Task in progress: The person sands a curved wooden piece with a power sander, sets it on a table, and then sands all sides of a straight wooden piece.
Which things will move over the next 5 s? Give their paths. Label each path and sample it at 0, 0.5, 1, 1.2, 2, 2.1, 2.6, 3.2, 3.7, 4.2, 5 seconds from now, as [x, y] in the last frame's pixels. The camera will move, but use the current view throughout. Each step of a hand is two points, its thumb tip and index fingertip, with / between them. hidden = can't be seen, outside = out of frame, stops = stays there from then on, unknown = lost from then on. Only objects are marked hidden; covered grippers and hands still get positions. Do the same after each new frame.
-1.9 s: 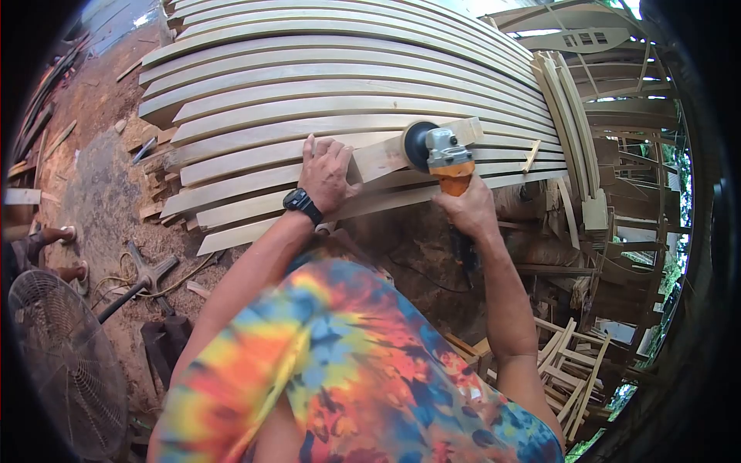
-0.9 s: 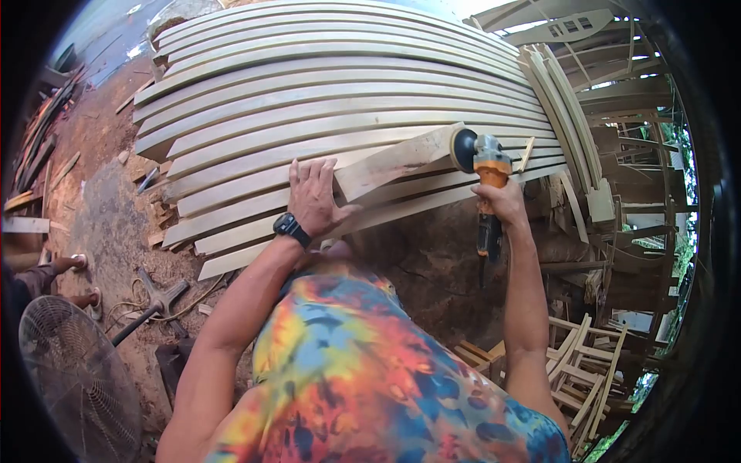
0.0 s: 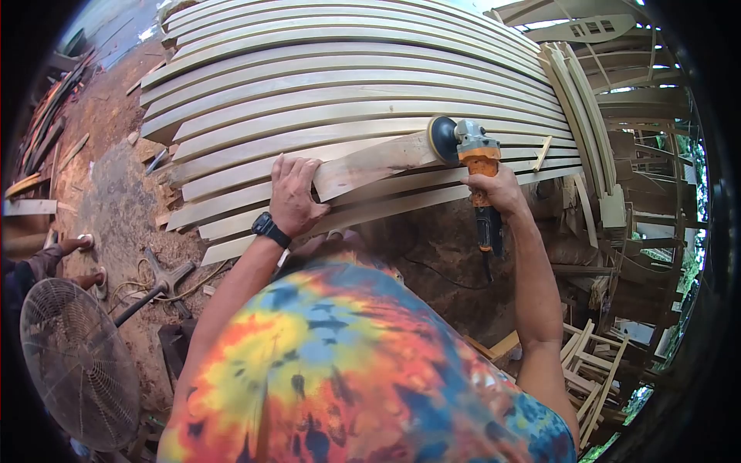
orange and black power sander: [482, 171] [460, 178] [434, 186] [448, 182] [488, 168] [484, 168] [457, 180] [435, 195] [460, 194] [498, 177] [469, 177]
right hand: [465, 174]/[471, 173] [441, 188]/[457, 171] [422, 198]/[442, 171] [432, 196]/[449, 172] [474, 172]/[478, 168] [469, 172]/[473, 167] [440, 193]/[455, 173] [423, 207]/[443, 179] [447, 206]/[460, 182] [483, 180]/[487, 177] [454, 189]/[461, 182]

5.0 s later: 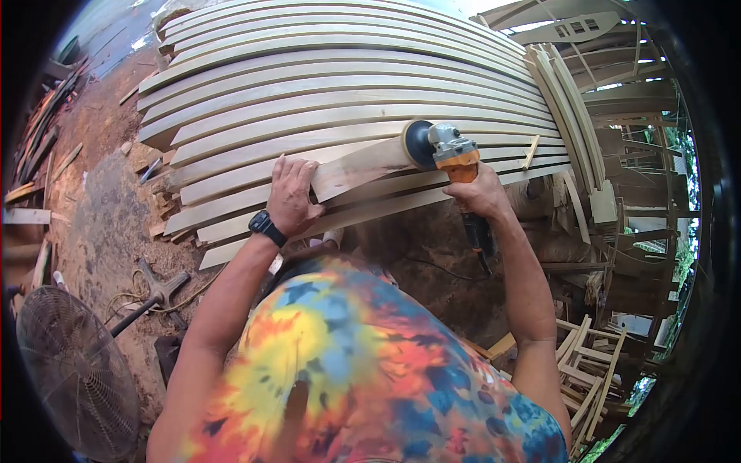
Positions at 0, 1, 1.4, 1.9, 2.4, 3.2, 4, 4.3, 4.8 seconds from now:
orange and black power sander: [462, 175] [438, 190] [436, 196] [444, 187] [482, 174] [469, 240] [489, 195] [487, 168] [459, 128]
curved wooden piece: [382, 157] [380, 160] [377, 161] [382, 158] [379, 157] [382, 135] [379, 114] [379, 114] [366, 114]
left hand: [319, 202]/[318, 161] [321, 198]/[317, 162] [320, 199]/[316, 162] [318, 202]/[316, 162] [316, 203]/[315, 164] [381, 115]/[382, 123] [399, 128]/[392, 137] [295, 161]/[274, 120] [308, 148]/[296, 116]
right hand: [448, 186]/[454, 180] [423, 201]/[439, 178] [421, 206]/[438, 181] [433, 197]/[446, 177] [468, 180]/[472, 177] [465, 232]/[461, 230] [485, 187]/[481, 185] [476, 163]/[477, 162] [443, 127]/[447, 128]

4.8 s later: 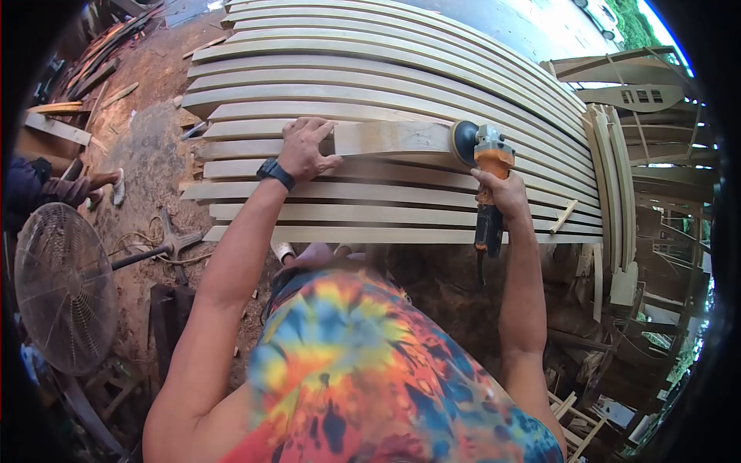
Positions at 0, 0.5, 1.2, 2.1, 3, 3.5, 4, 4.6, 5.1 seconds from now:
orange and black power sander: [492, 175] [464, 167] [447, 163] [421, 162] [417, 158] [415, 158] [415, 169] [417, 176] [467, 173]
curved wooden piece: [403, 137] [409, 136] [411, 137] [414, 139] stops
right hand: [475, 169]/[481, 172] [441, 167]/[455, 170] [421, 168]/[443, 165] [400, 170]/[429, 158] [391, 168]/[427, 156] [389, 166]/[424, 156] [390, 177]/[424, 166] [394, 185]/[426, 171] [445, 171]/[458, 170]

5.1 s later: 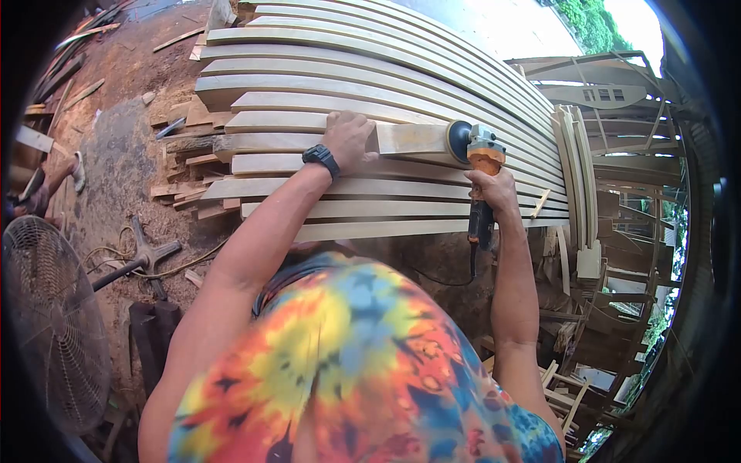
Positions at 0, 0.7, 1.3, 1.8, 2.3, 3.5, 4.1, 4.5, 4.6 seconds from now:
orange and black power sander: [485, 172] [458, 173] [446, 178] [490, 172] [470, 165] [455, 169] [453, 172] [450, 175] [447, 176]
right hand: [468, 170]/[475, 170] [439, 179]/[458, 169] [430, 185]/[452, 172] [474, 167]/[480, 170] [451, 167]/[462, 167] [440, 176]/[456, 165] [436, 179]/[456, 166] [435, 184]/[457, 171] [432, 185]/[454, 171]

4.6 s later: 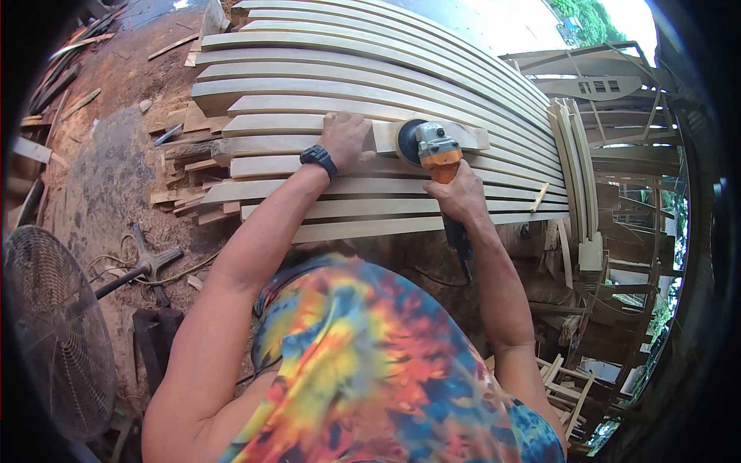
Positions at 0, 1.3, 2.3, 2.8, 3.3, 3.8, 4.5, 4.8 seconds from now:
orange and black power sander: [443, 172] [497, 170] [457, 165] [458, 170] [448, 164] [500, 170] [447, 158] [487, 166]
right hand: [429, 182]/[450, 167] [485, 164]/[489, 168] [445, 171]/[457, 158] [444, 177]/[458, 164] [437, 174]/[453, 160] [489, 162]/[491, 167] [440, 171]/[453, 155] [476, 171]/[480, 171]

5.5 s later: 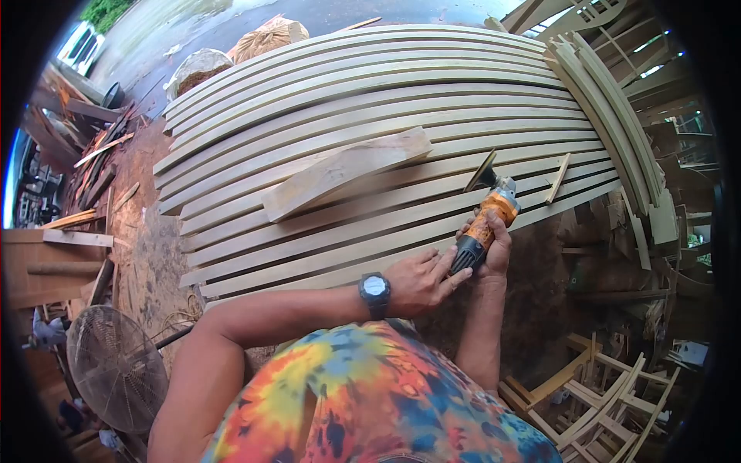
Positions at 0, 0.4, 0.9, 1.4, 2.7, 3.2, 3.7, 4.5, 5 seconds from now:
orange and black power sander: [486, 221] [489, 219] [482, 225] [482, 230] [484, 235] [482, 231] [481, 234] [478, 220] [428, 162]
curved wooden piece: [346, 167] [346, 167] [349, 139] [343, 153] [360, 189] [358, 190] [355, 179] [241, 104] [212, 170]
left hand: [436, 287]/[470, 264] [421, 232]/[429, 178] [320, 154]/[310, 134] [339, 163]/[330, 134] [303, 234]/[300, 196] [256, 219]/[233, 201] [331, 198]/[327, 172] [232, 127]/[215, 115] [220, 209]/[203, 213]
right hand: [491, 210]/[480, 206] [499, 205]/[482, 198] [493, 221]/[472, 203] [495, 224]/[472, 208] [497, 228]/[476, 212] [494, 226]/[471, 210] [494, 228]/[475, 211] [487, 216]/[468, 200] [411, 169]/[389, 163]

